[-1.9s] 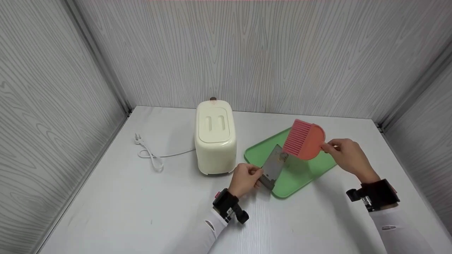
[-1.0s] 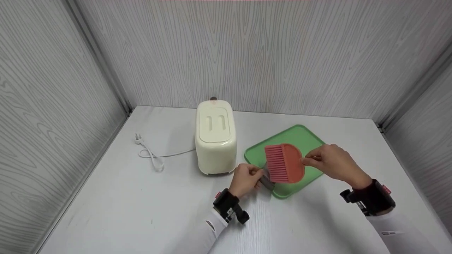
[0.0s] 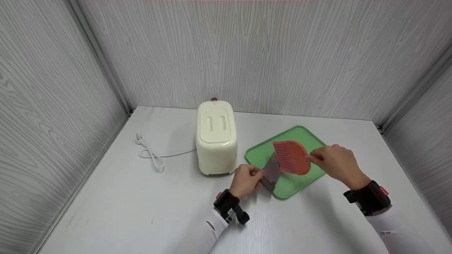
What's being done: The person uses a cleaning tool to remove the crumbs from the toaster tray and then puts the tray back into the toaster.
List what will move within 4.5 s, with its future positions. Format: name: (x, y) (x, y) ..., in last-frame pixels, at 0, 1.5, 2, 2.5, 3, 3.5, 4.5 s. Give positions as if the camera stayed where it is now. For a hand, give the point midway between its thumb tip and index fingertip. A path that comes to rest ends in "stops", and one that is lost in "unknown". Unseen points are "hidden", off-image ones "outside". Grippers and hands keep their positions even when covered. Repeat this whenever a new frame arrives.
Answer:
red hand brush: (292, 157) (292, 149) (295, 152) (301, 151) (309, 144) (299, 148) (285, 164)
right hand: (309, 159) (305, 147) (307, 149) (312, 149) (320, 145) (311, 148) (297, 162)

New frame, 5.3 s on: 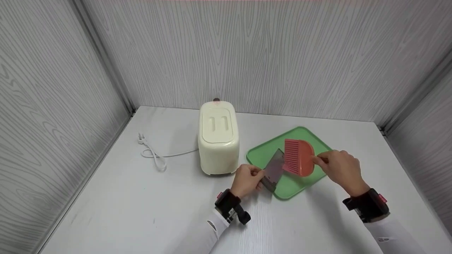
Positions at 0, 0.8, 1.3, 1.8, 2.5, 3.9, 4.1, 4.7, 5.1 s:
red hand brush: (299, 158) (304, 145) (293, 152) (300, 152) (312, 149) (288, 167) (291, 166) (298, 162) (300, 158)
gray metal crumb tray: (273, 170) (275, 169) (273, 172) (273, 170) (275, 169) (267, 177) (269, 175) (272, 169) (274, 171)
right hand: (312, 161) (316, 145) (306, 149) (312, 151) (324, 148) (300, 163) (302, 163) (309, 162) (313, 160)

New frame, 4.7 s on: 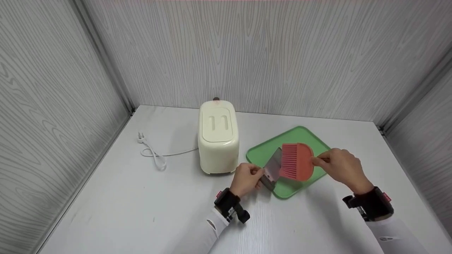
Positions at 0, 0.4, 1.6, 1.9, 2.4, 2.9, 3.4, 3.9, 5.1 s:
red hand brush: (297, 162) (300, 157) (300, 141) (295, 142) (299, 149) (308, 148) (298, 153) (288, 163) (302, 155)
gray metal crumb tray: (272, 169) (273, 170) (275, 169) (275, 169) (273, 169) (275, 169) (272, 169) (268, 179) (273, 170)
right hand: (309, 161) (313, 159) (311, 142) (306, 146) (312, 154) (318, 153) (310, 152) (302, 159) (316, 160)

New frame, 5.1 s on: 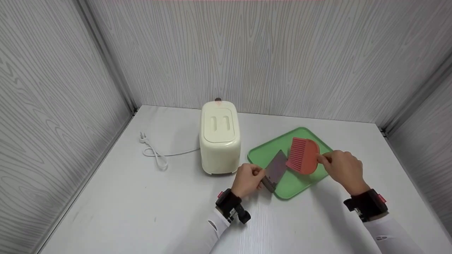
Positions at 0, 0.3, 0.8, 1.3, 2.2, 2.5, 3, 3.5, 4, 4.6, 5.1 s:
red hand brush: (304, 156) (307, 152) (309, 145) (298, 142) (307, 149) (311, 149) (298, 155) (289, 166) (295, 171) (302, 163) (306, 156)
gray metal crumb tray: (275, 171) (275, 170) (276, 170) (276, 170) (276, 170) (276, 170) (273, 172) (270, 181) (272, 171) (275, 171) (275, 171)
right hand: (318, 161) (320, 158) (320, 147) (310, 148) (319, 155) (320, 152) (312, 154) (302, 163) (309, 167) (317, 166) (320, 162)

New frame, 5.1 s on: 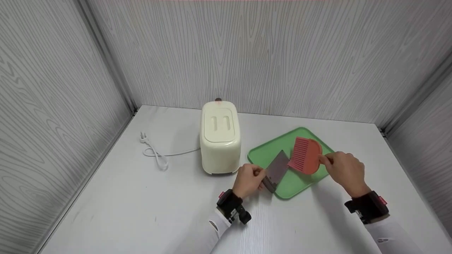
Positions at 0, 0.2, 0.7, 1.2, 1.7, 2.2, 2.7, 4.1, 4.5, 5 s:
red hand brush: (306, 156) (308, 151) (311, 143) (294, 152) (295, 159) (295, 168) (306, 163) (297, 166) (300, 163) (306, 157)
right hand: (320, 161) (321, 159) (322, 146) (308, 151) (308, 158) (309, 165) (320, 160) (311, 169) (314, 166) (321, 163)

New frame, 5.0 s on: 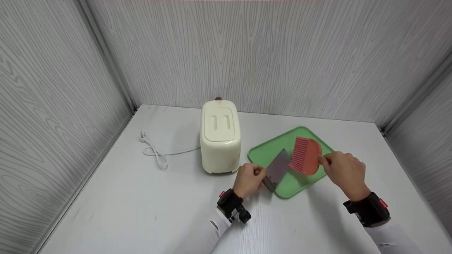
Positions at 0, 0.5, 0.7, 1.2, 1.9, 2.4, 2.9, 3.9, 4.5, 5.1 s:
red hand brush: (307, 156) (315, 151) (315, 149) (305, 147) (313, 151) (303, 144) (297, 153) (312, 153) (310, 154) (296, 159)
right hand: (321, 162) (327, 157) (326, 153) (317, 155) (324, 158) (313, 148) (308, 154) (324, 160) (322, 157) (312, 160)

